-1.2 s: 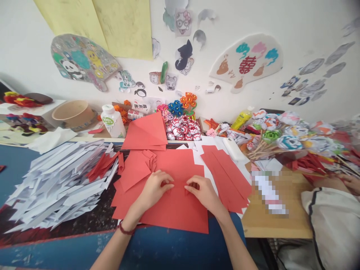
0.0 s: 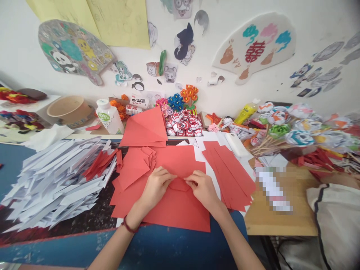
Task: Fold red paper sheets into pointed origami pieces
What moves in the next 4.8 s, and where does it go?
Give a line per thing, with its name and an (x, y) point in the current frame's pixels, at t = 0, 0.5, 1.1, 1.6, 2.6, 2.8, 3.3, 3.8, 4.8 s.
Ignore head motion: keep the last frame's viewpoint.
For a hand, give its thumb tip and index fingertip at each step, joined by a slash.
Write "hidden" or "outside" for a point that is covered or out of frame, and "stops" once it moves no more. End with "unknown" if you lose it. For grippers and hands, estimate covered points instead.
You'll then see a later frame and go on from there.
left hand: (172, 177)/(178, 177) (173, 182)/(178, 178) (173, 184)/(178, 180) (169, 184)/(177, 179) (169, 184)/(171, 185) (170, 181)/(170, 185) (170, 181)/(169, 184) (170, 181)/(169, 184) (166, 183)/(179, 179)
right hand: (189, 179)/(184, 181) (191, 183)/(184, 181) (190, 185)/(182, 184) (193, 186)/(184, 185) (190, 186)/(187, 188) (190, 185)/(190, 190) (189, 184)/(189, 186) (188, 184)/(191, 187) (190, 185)/(184, 178)

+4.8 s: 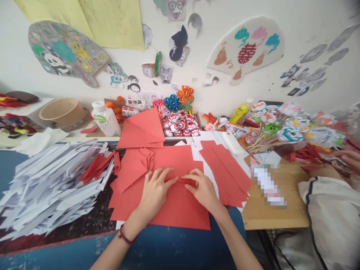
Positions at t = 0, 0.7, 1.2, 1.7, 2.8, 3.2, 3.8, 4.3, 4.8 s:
red folded paper piece: (179, 181) (178, 182) (180, 182) (179, 182) (180, 187) (172, 188) (101, 173) hidden hidden
red folded paper piece: (132, 173) (132, 173) (132, 173) (132, 173) (132, 173) (132, 173) (132, 173) (131, 172) (169, 181)
left hand: (165, 183)/(178, 179) (166, 184)/(175, 178) (174, 180)/(175, 178) (177, 181)/(175, 179) (168, 190)/(172, 188) (168, 190)/(169, 193) (121, 177)/(124, 173) (132, 179)/(136, 173) (167, 189)/(175, 182)
right hand: (189, 184)/(183, 177) (186, 182)/(184, 183) (185, 183)/(185, 183) (183, 182)/(184, 180) (188, 188)/(185, 185) (178, 186)/(175, 190) (173, 174)/(170, 177) (178, 176)/(173, 177) (184, 183)/(176, 184)

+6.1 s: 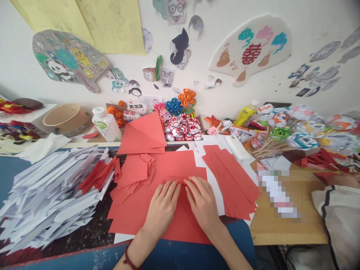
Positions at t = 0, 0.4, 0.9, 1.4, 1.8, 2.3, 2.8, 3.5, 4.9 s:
left hand: (173, 196)/(180, 185) (173, 195)/(180, 184) (173, 195)/(180, 185) (173, 195)/(181, 184) (167, 195)/(178, 184) (166, 194)/(175, 184) (164, 193)/(173, 182) (167, 197)/(177, 193) (170, 173)/(171, 178)
right hand: (190, 188)/(184, 179) (190, 196)/(181, 184) (190, 197)/(181, 185) (189, 196)/(181, 184) (185, 196)/(180, 184) (187, 196)/(184, 185) (193, 194)/(191, 193) (181, 184)/(181, 189) (178, 178)/(181, 181)

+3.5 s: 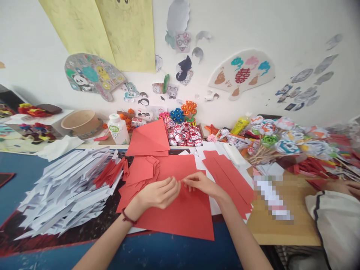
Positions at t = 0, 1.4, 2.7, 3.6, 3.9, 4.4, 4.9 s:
left hand: (173, 192)/(181, 189) (175, 172)/(175, 177) (179, 177)/(182, 175) (178, 178)/(183, 177) (180, 179)/(183, 177) (181, 181)/(184, 177) (180, 181)/(185, 175)
right hand: (184, 181)/(184, 187) (182, 177)/(184, 180) (190, 176)/(186, 178) (193, 180)/(184, 177) (192, 181)/(184, 177) (191, 181)/(183, 178) (199, 186)/(187, 176)

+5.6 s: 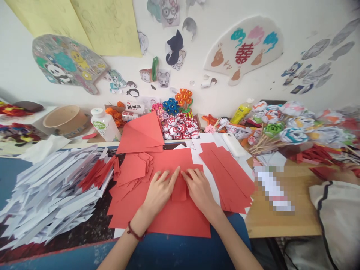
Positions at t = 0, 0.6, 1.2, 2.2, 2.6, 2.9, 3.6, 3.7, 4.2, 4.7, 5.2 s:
red folded paper piece: (179, 187) (180, 187) (180, 187) (180, 187) (179, 183) (181, 173) (176, 179) (175, 179) (176, 180) (181, 180) (178, 182)
left hand: (169, 180)/(179, 168) (173, 177)/(179, 165) (171, 178)/(181, 167) (177, 175)/(175, 177) (175, 171)/(174, 171) (170, 173)/(165, 171) (172, 167)/(175, 158) (173, 167)/(172, 157) (171, 168)/(171, 170) (173, 170)/(174, 173) (172, 171)/(173, 169)
right hand: (191, 179)/(182, 172) (190, 180)/(180, 172) (189, 180)/(179, 172) (189, 173)/(180, 169) (184, 170)/(184, 173) (194, 171)/(193, 171) (178, 170)/(178, 168) (179, 169)/(179, 169) (180, 167)/(181, 173) (184, 167)/(182, 167) (184, 170)/(181, 172)

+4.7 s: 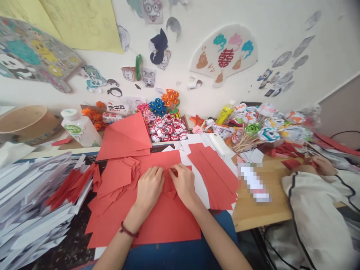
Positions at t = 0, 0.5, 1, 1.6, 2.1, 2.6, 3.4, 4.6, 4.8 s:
red folded paper piece: (170, 184) (167, 187) (165, 187) (167, 189) stops
left hand: (161, 174)/(162, 177) (160, 176)/(161, 173) (159, 177)/(163, 176) (161, 180)/(166, 176) (160, 182)/(167, 176) (160, 184)/(167, 177) (161, 187)/(167, 180) (159, 187)/(166, 181) (157, 187)/(167, 180)
right hand: (172, 170)/(170, 171) (173, 173)/(170, 176) (172, 175)/(169, 174) (174, 179)/(167, 176) (174, 180)/(165, 175) (177, 181)/(165, 177) (181, 186)/(166, 176) (185, 186)/(171, 178) (181, 184)/(167, 176)

